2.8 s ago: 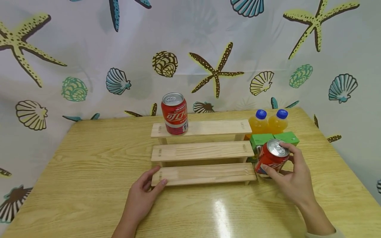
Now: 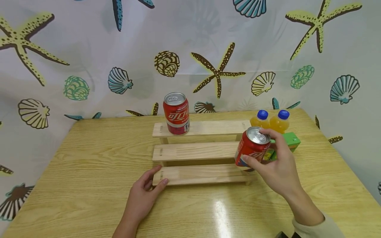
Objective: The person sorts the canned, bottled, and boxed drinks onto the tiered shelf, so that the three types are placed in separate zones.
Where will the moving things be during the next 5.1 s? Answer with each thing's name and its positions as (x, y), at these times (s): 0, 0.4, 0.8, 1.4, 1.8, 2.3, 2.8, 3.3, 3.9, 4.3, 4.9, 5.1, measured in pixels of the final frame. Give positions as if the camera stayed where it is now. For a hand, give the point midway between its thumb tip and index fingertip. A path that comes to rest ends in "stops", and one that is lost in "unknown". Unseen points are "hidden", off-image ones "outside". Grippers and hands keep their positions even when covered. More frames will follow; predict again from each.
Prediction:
red Coca-Cola can: (252, 149) (248, 145) (247, 139) (244, 133) (243, 128) (243, 120) (242, 115) (243, 111) stops
right hand: (236, 141) (233, 138) (231, 133) (228, 128) (227, 123) (228, 116) (226, 109) (227, 106) (227, 106) (231, 106) (236, 112) (238, 116)

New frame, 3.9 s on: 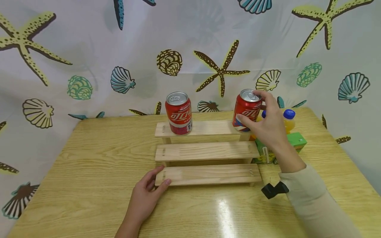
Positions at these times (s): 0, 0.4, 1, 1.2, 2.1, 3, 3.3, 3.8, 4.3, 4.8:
right hand: (231, 105) (234, 105) (240, 112) (242, 116) (240, 132) (252, 132) (255, 135) (263, 136) (271, 135) (278, 137)

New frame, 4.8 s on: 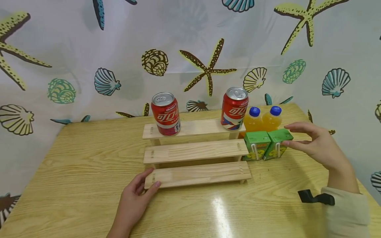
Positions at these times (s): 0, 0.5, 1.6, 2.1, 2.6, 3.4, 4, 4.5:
green juice box: (277, 144) (277, 144) (277, 144) (280, 145) (282, 145) (284, 145) (285, 145) (289, 143)
right hand: (266, 134) (266, 135) (261, 140) (260, 141) (260, 141) (261, 139) (262, 139) (266, 137)

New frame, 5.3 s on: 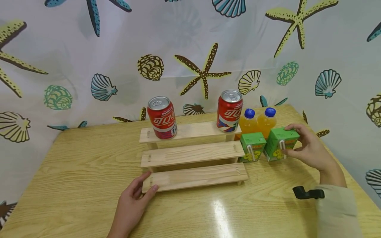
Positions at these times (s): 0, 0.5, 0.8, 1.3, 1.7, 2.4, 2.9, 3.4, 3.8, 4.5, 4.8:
green juice box: (281, 144) (283, 145) (283, 146) (281, 146) (278, 147) (273, 145) (267, 144) (257, 143) (252, 144) (238, 146) (230, 148)
right hand: (265, 138) (266, 139) (266, 139) (265, 140) (263, 141) (259, 139) (253, 138) (244, 137) (239, 136) (225, 140) (218, 141)

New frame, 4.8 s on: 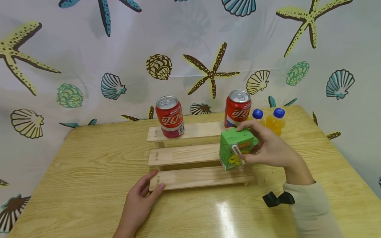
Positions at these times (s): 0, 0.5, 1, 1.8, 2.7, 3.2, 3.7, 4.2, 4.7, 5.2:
green juice box: (237, 148) (224, 150) (209, 150) (194, 146) (177, 143) (174, 144) stops
right hand: (225, 142) (212, 143) (200, 144) (185, 139) (171, 136) (169, 137) (167, 137) (167, 136) (169, 135) (173, 137)

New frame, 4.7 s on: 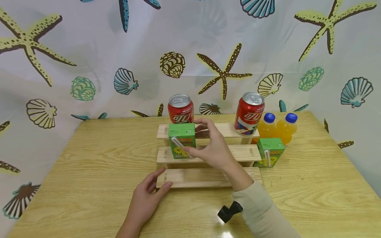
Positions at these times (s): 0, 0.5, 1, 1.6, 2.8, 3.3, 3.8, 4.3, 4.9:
right hand: (180, 133) (183, 135) (190, 138) (196, 137) (212, 136) (217, 138) (226, 139) (235, 138) (248, 136)

